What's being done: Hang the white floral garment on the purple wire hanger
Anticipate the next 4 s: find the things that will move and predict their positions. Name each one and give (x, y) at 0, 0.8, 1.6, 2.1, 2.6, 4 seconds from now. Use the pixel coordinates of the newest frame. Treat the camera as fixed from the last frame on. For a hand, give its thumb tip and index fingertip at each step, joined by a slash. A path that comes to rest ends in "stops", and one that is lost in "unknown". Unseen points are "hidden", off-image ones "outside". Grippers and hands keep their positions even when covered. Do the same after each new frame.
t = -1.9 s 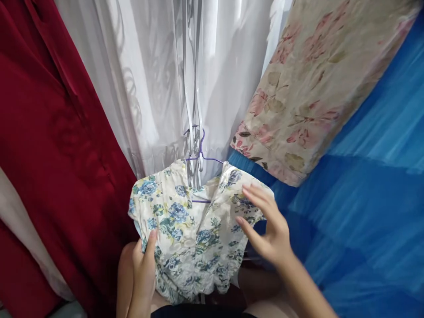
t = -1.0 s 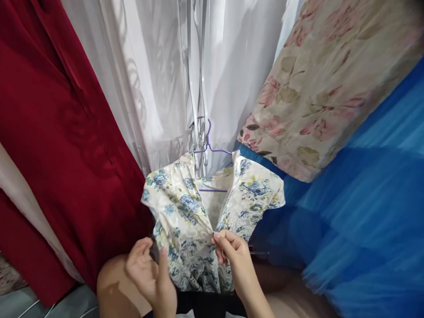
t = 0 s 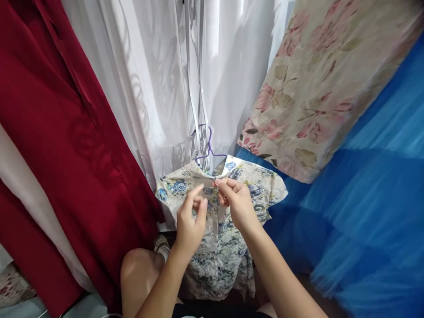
white garment with blue flowers: (217, 230) (222, 226) (224, 266) (273, 266) (267, 265) (200, 240)
left hand: (207, 203)/(207, 190) (177, 207)/(177, 207) (220, 222)/(218, 213) (232, 266)/(225, 281) (236, 283)/(234, 274) (184, 174)/(183, 172)
right hand: (217, 179)/(215, 188) (229, 213)/(227, 221) (218, 239)/(220, 247) (292, 235)/(279, 223) (281, 236)/(279, 238) (233, 203)/(227, 204)

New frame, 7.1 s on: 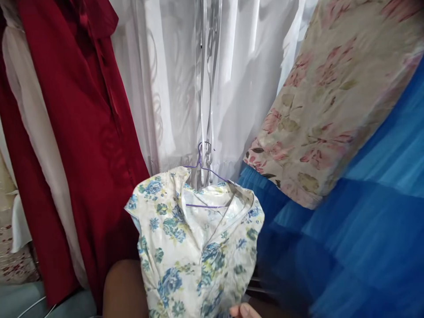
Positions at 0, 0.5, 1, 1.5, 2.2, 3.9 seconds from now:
white garment with blue flowers: hidden (191, 233) (191, 236) (198, 241) (199, 231) (211, 255)

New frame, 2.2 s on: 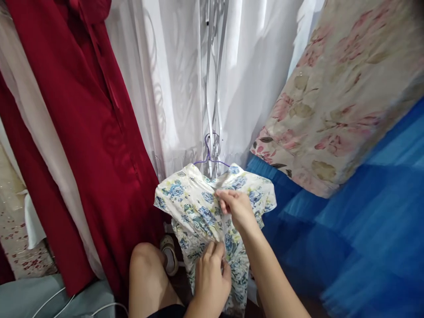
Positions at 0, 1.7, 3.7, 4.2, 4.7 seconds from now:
white garment with blue flowers: (212, 225) (224, 247) (223, 238) (213, 220) (218, 233)
left hand: (220, 264)/(229, 257) (190, 218)/(192, 217) (188, 235)/(186, 244) (161, 172)/(162, 172) (187, 168)/(179, 165)
right hand: (215, 192)/(221, 205) (232, 237)/(231, 236) (235, 171)/(237, 173) unknown

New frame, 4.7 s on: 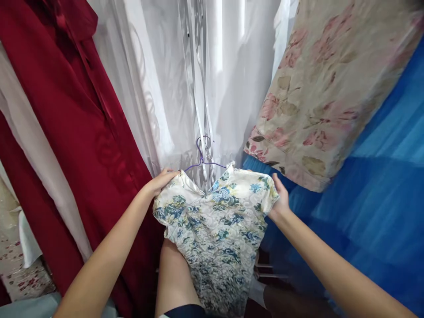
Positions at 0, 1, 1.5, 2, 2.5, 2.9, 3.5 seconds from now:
white garment with blue flowers: (215, 234) (197, 255) (206, 244) (217, 231) (217, 243) (211, 236) (226, 235)
purple wire hanger: (204, 178) (165, 195) (192, 186) (231, 171) (214, 181) stops
left hand: (182, 171)/(175, 169) (169, 172)/(170, 178) unknown
right hand: (271, 173)/(251, 176) (220, 279)/(194, 244) (232, 254)/(229, 203) (271, 199)/(274, 168) (274, 220)/(279, 197) (218, 241)/(218, 260) (220, 246)/(217, 266)

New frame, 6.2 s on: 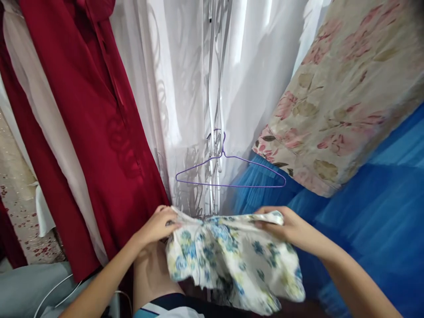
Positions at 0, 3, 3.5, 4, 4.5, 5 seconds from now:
white garment with blue flowers: (232, 256) hidden hidden (207, 227) (209, 229) (209, 224)
purple wire hanger: (225, 170) hidden hidden (209, 171) stops

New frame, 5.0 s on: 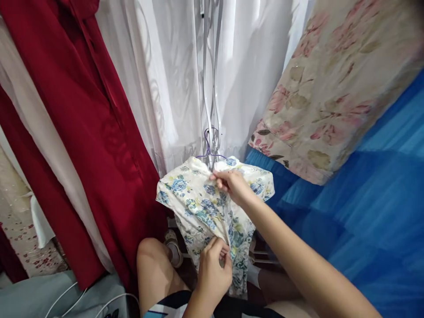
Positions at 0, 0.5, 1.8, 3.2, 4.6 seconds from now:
white garment with blue flowers: (213, 219) (217, 220) (216, 222) (234, 217) (214, 213)
left hand: (225, 256)/(229, 258) (207, 180)/(211, 173) (180, 205)/(180, 204) (210, 209)/(209, 211) (171, 165)/(174, 155)
right hand: (214, 172)/(212, 180) (216, 176)/(214, 187) (215, 215)/(210, 213) (239, 156)/(240, 163) (230, 171)/(227, 168)

